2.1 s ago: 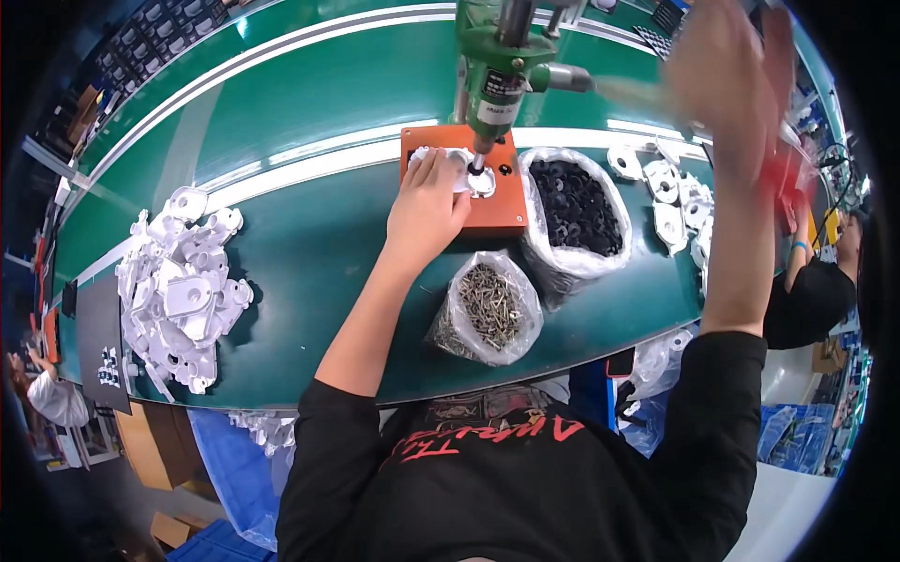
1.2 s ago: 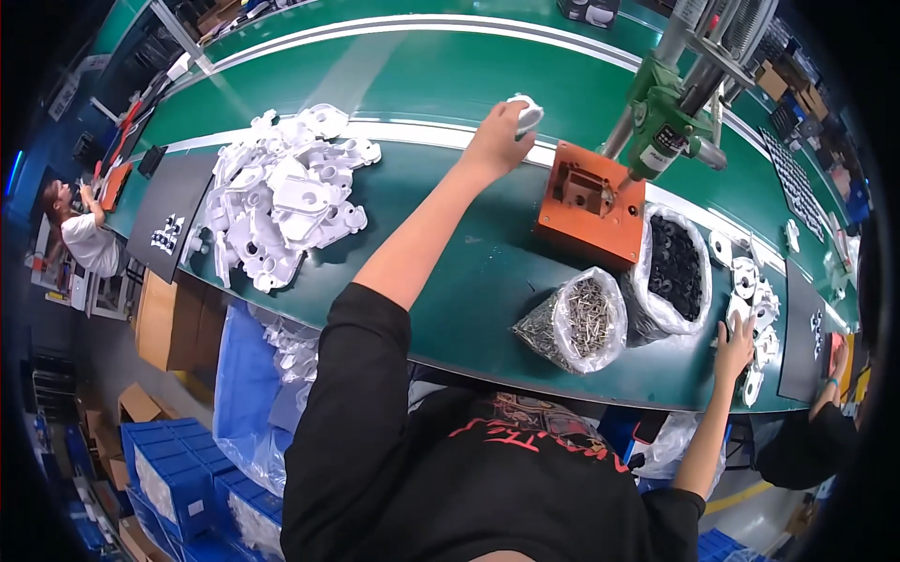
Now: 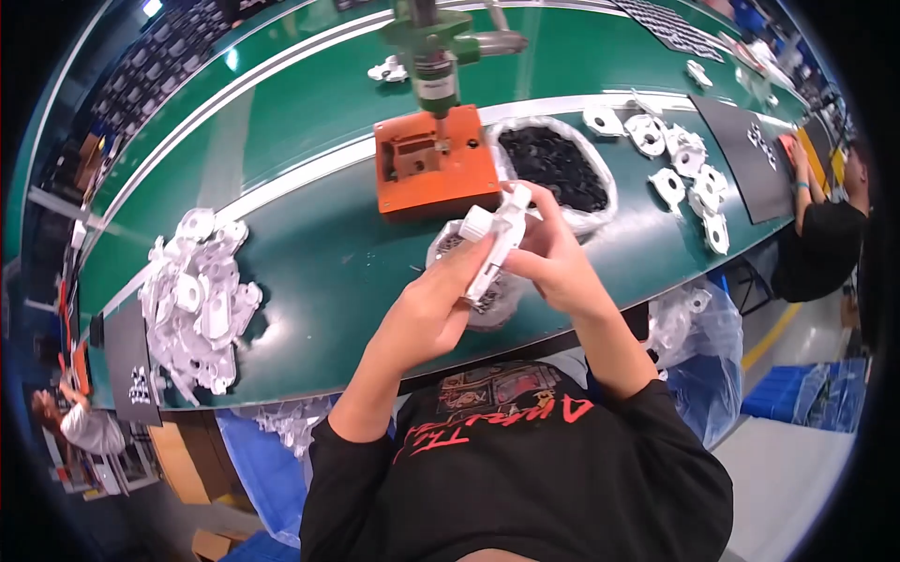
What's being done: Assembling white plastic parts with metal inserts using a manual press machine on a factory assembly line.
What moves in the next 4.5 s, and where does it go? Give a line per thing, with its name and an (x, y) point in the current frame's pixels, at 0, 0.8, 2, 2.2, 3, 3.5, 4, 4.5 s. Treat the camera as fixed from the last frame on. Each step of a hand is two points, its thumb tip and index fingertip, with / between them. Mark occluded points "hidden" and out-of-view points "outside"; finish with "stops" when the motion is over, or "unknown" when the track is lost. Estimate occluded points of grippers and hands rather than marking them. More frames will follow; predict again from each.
white plastic housing with tube: (485, 239) (497, 254) (490, 215) (437, 155) (428, 152) stops
white plastic cover plate: (515, 218) (514, 258) (506, 214) (450, 153) (452, 161) hidden hidden hidden
small black plastic cap: hidden hidden hidden hidden hidden (460, 136) (442, 147) (431, 149)
left hand: (460, 299)/(486, 242) (485, 302)/(489, 272) (468, 259)/(469, 232) (425, 185)/(419, 175) (423, 176)/(417, 172) (445, 187)/(428, 168) stops
right hand: (500, 259)/(503, 183) (508, 298)/(503, 208) (535, 217)/(537, 183) (563, 186)/(562, 184) (581, 175)/(573, 163) (461, 140)/(464, 133) (461, 163)/(456, 151) (495, 276)/(489, 267)

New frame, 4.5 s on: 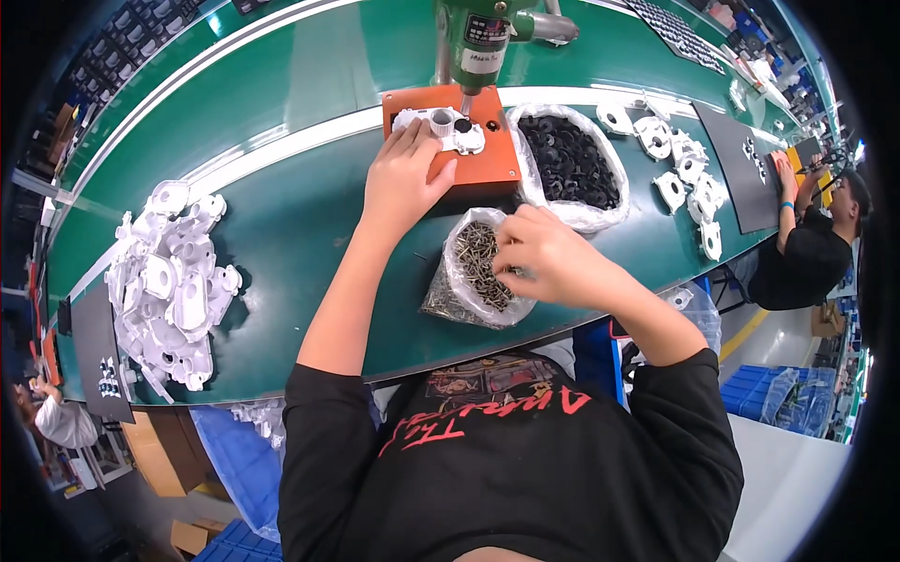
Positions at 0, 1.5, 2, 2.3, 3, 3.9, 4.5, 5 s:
press lever handle: (554, 7) (554, 7) (554, 7) (554, 7) (554, 7) (597, 81) (677, 20) outside
white plastic housing with tube: (442, 128) (449, 126) (448, 125) (448, 126) (459, 127) (428, 134) (436, 123) (280, 97)
small metal pin: (499, 267) (476, 119) (476, 118) (475, 120) hidden hidden hidden hidden
left hand: (448, 162)/(434, 140) (451, 160)/(434, 144) (451, 161)/(435, 144) (449, 161)/(435, 143) (452, 159)/(433, 144) (434, 165)/(420, 145) (437, 138)/(419, 105) (370, 108)/(348, 106)
right hand: (508, 267)/(505, 258) (479, 116)/(481, 117) (477, 115)/(477, 112) (473, 117)/(473, 112) (491, 82)/(491, 81) (635, 288)/(687, 225) unknown

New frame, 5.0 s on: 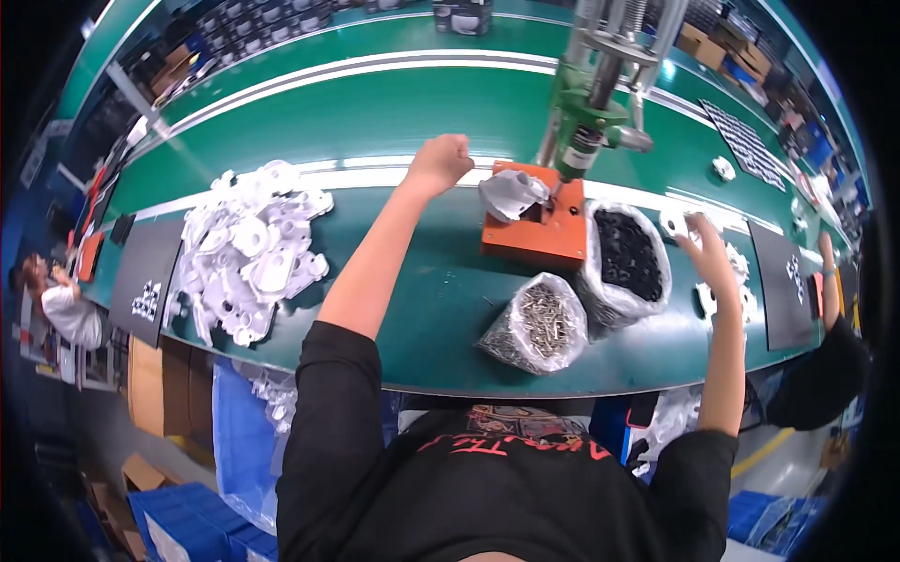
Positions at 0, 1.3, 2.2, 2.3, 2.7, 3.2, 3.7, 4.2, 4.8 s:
white plastic housing with tube: hidden hidden (486, 218) (563, 261) (596, 268) (576, 207) (533, 193) stops
white plastic cover plate: (706, 298) (674, 301) (680, 297) (638, 288) (620, 284) (603, 225) (552, 202) (552, 211) (551, 211)
small black plastic cap: hidden hidden hidden hidden hidden hidden hidden (627, 266) (615, 234)
left hand: (479, 168)/(461, 161) (326, 182)/(309, 161) (461, 198)/(468, 185) (542, 248)/(549, 234) (592, 265)/(595, 255) (574, 235)/(555, 193) (515, 204)/(518, 197) (525, 218)/(518, 214) (530, 215)/(523, 210)
right hand: (678, 231)/(686, 209) (665, 306)/(680, 310) (664, 309)/(683, 284) (624, 315)/(651, 270) (588, 312)/(617, 260) (570, 283)/(614, 216) (616, 270)/(618, 263) (627, 270)/(627, 264) (618, 241)/(619, 234)

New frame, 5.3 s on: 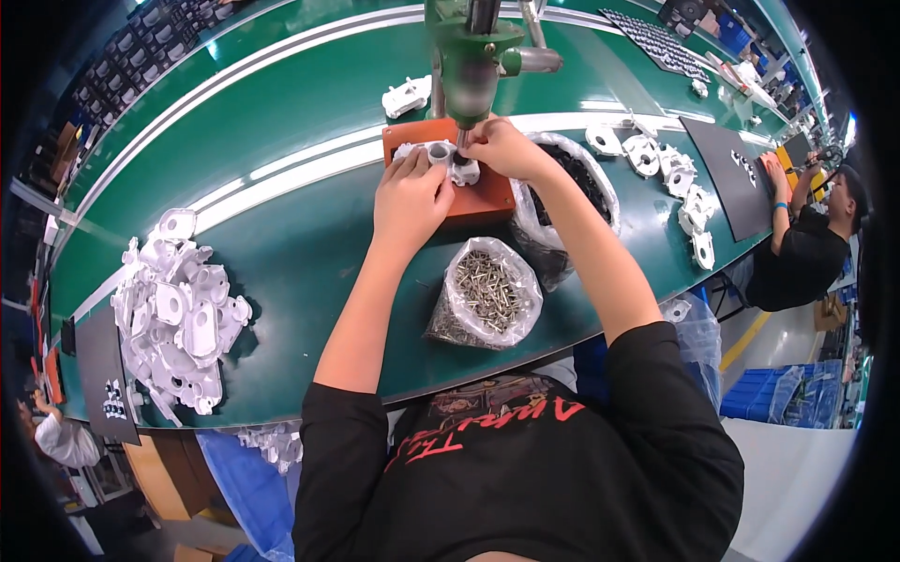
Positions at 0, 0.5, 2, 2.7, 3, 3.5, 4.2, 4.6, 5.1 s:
press lever handle: (533, 24) (533, 24) (533, 24) (533, 24) (533, 24) (533, 24) (533, 24) (533, 24) (542, 7)
small metal pin: hidden hidden hidden (480, 298) (488, 283) (473, 148) (469, 150) hidden hidden
right hand: (458, 153)/(459, 145) (471, 163)/(479, 137) (492, 313)/(488, 304) (489, 302)/(489, 296) (499, 287)/(499, 278) (481, 141)/(483, 145) (465, 147)/(470, 142) (476, 129)/(474, 125) outside

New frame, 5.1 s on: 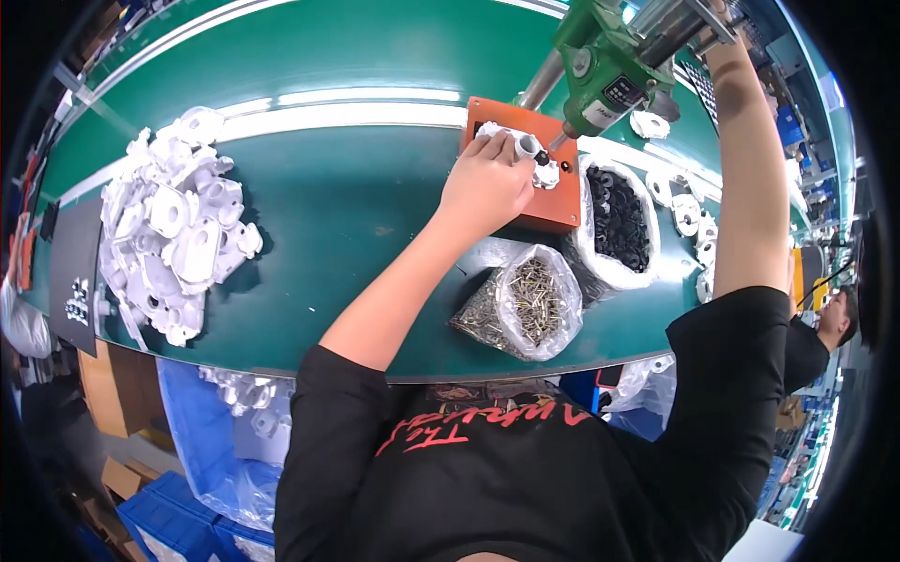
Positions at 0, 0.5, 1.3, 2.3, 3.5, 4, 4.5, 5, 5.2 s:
press lever handle: (672, 56) (679, 144) (688, 87) (680, 70) stops
white plastic housing with tube: (525, 152) (484, 153) (534, 155) (478, 124) (152, 263) stops
white plastic housing with tube: hidden hidden hidden (197, 257) (221, 222) (545, 306) (549, 297) (549, 178) (545, 155)
white plastic cover plate: (658, 188) (658, 188) (658, 188) (668, 266) (645, 301) (569, 362) (566, 353) (575, 218) (572, 191)
left hand: (520, 176)/(513, 169) (526, 173)/(523, 164) (503, 171)/(498, 159) (455, 114)/(420, 92) (217, 208)/(201, 198) (515, 281)/(528, 274) (537, 285)/(536, 277) (538, 197)/(536, 191) (536, 178)/(535, 172)
right hand: outside (764, 330)/(764, 317) (732, 8)/outside (666, 266)/(661, 257) (628, 304)/(652, 267) (536, 349)/(555, 300) (558, 345)/(567, 287) (616, 237)/(615, 229) (616, 234)/(616, 228)

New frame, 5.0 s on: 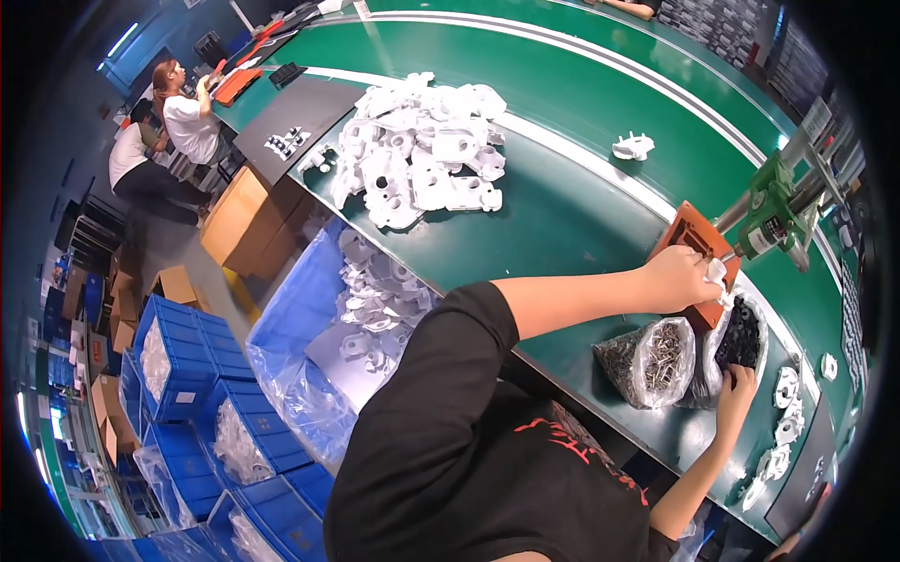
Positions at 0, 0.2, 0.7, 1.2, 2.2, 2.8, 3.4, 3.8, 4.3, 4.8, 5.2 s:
white plastic housing with tube: (714, 278) (717, 268) (711, 253) (708, 254) (694, 251) (701, 255) stops
white plastic cover plate: (723, 292) (726, 287) (722, 273) (718, 276) (696, 277) hidden hidden hidden hidden hidden hidden
small black plastic cap: hidden hidden (728, 364) (742, 371) (715, 276) (710, 266) stops
left hand: (700, 293)/(701, 288) (703, 285)/(705, 280) (703, 271)/(705, 265) (698, 274)/(700, 268) (688, 283)/(684, 268) (691, 286)/(689, 269) stops
right hand: (729, 374)/(732, 368) (730, 373)/(733, 368) (731, 365)/(732, 362) (740, 371)/(744, 366) (717, 282)/(721, 276) (709, 276)/(712, 271) (691, 334)/(697, 325) (673, 373)/(679, 365) (669, 381)/(675, 373) (669, 380)/(673, 378) (668, 379)/(673, 382)

